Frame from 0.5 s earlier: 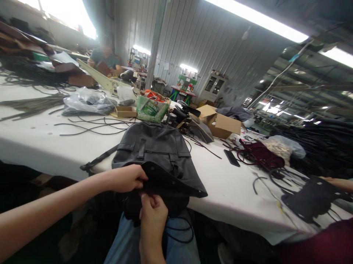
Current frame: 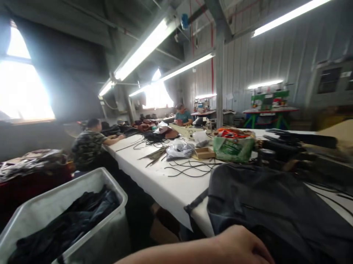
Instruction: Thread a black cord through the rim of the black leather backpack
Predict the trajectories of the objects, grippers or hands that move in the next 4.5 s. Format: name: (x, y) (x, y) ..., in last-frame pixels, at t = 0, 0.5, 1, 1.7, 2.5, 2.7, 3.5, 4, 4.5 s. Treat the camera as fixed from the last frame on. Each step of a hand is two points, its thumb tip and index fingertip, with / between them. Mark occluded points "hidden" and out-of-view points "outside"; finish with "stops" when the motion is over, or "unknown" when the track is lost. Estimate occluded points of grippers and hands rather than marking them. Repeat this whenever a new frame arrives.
black leather backpack: (270, 213) (286, 236) (290, 246) (304, 247) (290, 238) (291, 238) (319, 245) stops
left hand: outside outside outside outside outside outside outside outside outside/(345, 258)

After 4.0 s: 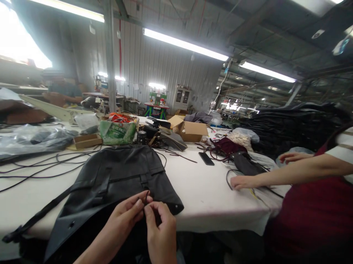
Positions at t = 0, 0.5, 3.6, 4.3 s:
black leather backpack: (116, 189) (116, 189) (122, 205) (167, 183)
long black cord: (146, 198) (140, 200) hidden (228, 143)
left hand: (144, 199)/(149, 192) (140, 190)/(147, 183) unknown
right hand: (149, 205)/(145, 209) (147, 204)/(141, 205) (153, 238)/(149, 242) (268, 111)/(204, 115)

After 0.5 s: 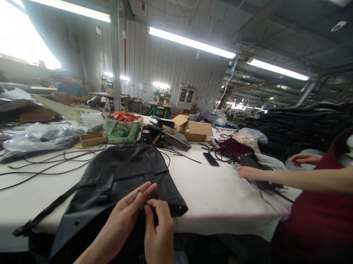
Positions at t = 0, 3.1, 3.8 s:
black leather backpack: (124, 187) (126, 206) (177, 191)
long black cord: (145, 202) hidden (242, 146)
right hand: (151, 206)/(145, 207) (157, 241)/(153, 245) (291, 111)/(213, 116)

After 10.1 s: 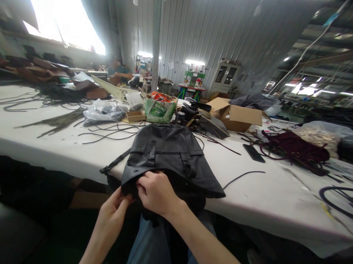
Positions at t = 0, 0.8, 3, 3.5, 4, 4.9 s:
long black cord: (131, 197) (127, 195) hidden hidden (128, 189) (133, 193)
left hand: (135, 194)/(134, 185) (128, 197)/(130, 186) unknown
right hand: (139, 187)/(140, 189) (133, 190)/(132, 192) (135, 183)/(137, 182) (134, 191)/(138, 182) (133, 189)/(134, 186) (135, 194)/(134, 186)

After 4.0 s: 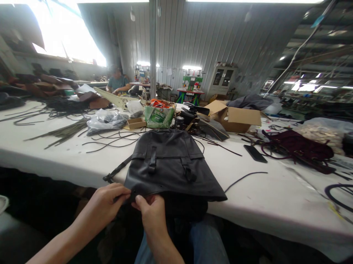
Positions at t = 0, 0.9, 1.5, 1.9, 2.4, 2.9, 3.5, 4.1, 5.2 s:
long black cord: (130, 195) (135, 199) (134, 199) (171, 200) (194, 199) (195, 197) (190, 200) (184, 201) (148, 235)
left hand: (128, 192)/(132, 195) (134, 190)/(132, 203) (134, 195)/(135, 200) (120, 190)/(120, 178) (122, 211)/(119, 191) (121, 206)/(124, 187) (126, 200)/(124, 180) (148, 197)/(160, 188) (156, 187)/(158, 188)
right hand: (135, 195)/(136, 192) (137, 199)/(137, 192) (131, 196)/(134, 194) (178, 203)/(176, 203) (215, 201)/(217, 198) (217, 190)/(218, 186) (215, 194)/(215, 191) (193, 204)/(193, 200) (160, 191)/(158, 197)

